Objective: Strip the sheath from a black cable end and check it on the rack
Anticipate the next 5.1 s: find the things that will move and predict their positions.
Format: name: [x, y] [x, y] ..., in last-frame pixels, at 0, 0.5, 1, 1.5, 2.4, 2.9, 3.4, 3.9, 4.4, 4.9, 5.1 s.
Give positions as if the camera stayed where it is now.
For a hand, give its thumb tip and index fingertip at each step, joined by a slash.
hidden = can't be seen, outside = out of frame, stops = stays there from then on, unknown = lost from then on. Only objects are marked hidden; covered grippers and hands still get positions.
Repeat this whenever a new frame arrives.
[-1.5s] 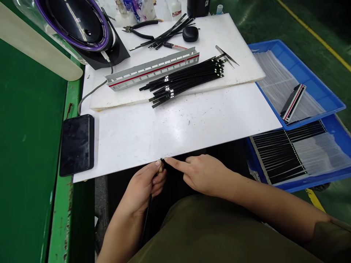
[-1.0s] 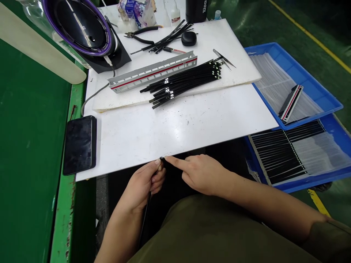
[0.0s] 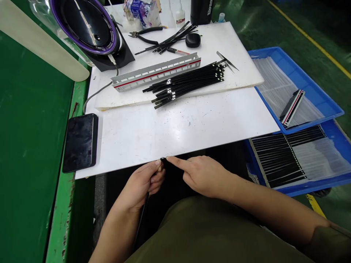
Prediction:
blue craft knife: hidden hidden hidden hidden [180, 166] [167, 154] hidden hidden hidden hidden hidden
left hand: [163, 161]/[157, 175] [164, 160]/[156, 177] [163, 159]/[159, 173] [164, 160]/[160, 174] [163, 160]/[160, 173] [153, 164]/[156, 171] [158, 161]/[157, 172] stops

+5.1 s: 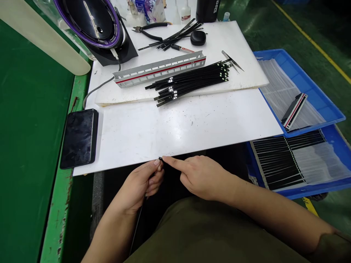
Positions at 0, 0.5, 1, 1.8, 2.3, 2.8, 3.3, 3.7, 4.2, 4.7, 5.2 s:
thin black flat cable strip: [143, 205] [142, 205] [142, 204] [141, 206] [141, 203] [143, 203] [150, 202] [152, 200] [151, 201] [147, 200] [143, 203]
blue craft knife: hidden hidden hidden hidden hidden [170, 152] [165, 156] [163, 159] [165, 155] [166, 151] [162, 157]
right hand: [184, 172]/[164, 156] [183, 173]/[165, 157] [183, 173]/[164, 157] [183, 173]/[165, 156] [181, 174]/[164, 158] [189, 170]/[171, 150] [186, 174]/[168, 155] [180, 178]/[165, 157] [177, 179]/[162, 157] [188, 166]/[170, 149] [182, 169]/[164, 154]

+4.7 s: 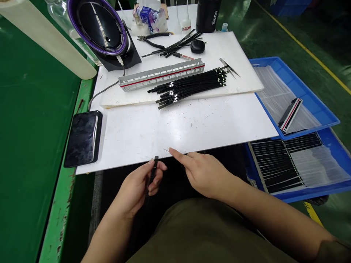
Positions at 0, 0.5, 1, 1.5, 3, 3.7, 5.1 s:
blue craft knife: [167, 150] [162, 156] hidden hidden hidden hidden [163, 157]
left hand: [157, 159]/[165, 169] [159, 159]/[158, 173] stops
right hand: [187, 166]/[170, 149] [182, 168]/[164, 153] [181, 168]/[163, 154] [180, 169]/[164, 154] [179, 169]/[162, 155] [180, 171]/[164, 155] [182, 170]/[165, 154]

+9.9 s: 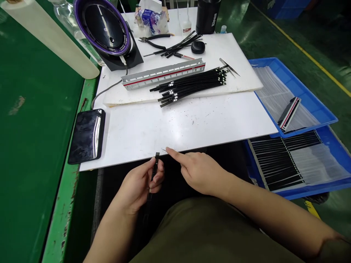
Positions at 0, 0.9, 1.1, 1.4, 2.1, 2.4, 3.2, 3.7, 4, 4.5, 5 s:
thin black flat cable strip: [150, 196] [146, 198] [146, 198] [145, 199] [140, 196] [139, 196] [141, 195] [152, 181] [154, 178] [155, 182] [149, 184]
blue craft knife: [165, 150] hidden hidden hidden hidden hidden hidden [210, 117] [196, 112] [208, 109] [178, 152]
left hand: [157, 158]/[161, 169] [162, 158]/[160, 171] [162, 157]/[160, 171] [163, 158]/[159, 171] [158, 157]/[154, 170] [159, 157]/[155, 170] [159, 157]/[155, 173] [157, 151]/[166, 162] [160, 152]/[167, 164] [164, 153]/[164, 167] [158, 158]/[158, 172]
right hand: [183, 165]/[167, 148] [183, 165]/[166, 151] [183, 165]/[166, 151] [183, 165]/[166, 151] [185, 165]/[167, 151] [184, 164]/[165, 151] [182, 166]/[164, 153] [213, 125]/[204, 98] [206, 121]/[195, 105] [213, 118]/[203, 103] [187, 161]/[174, 144]

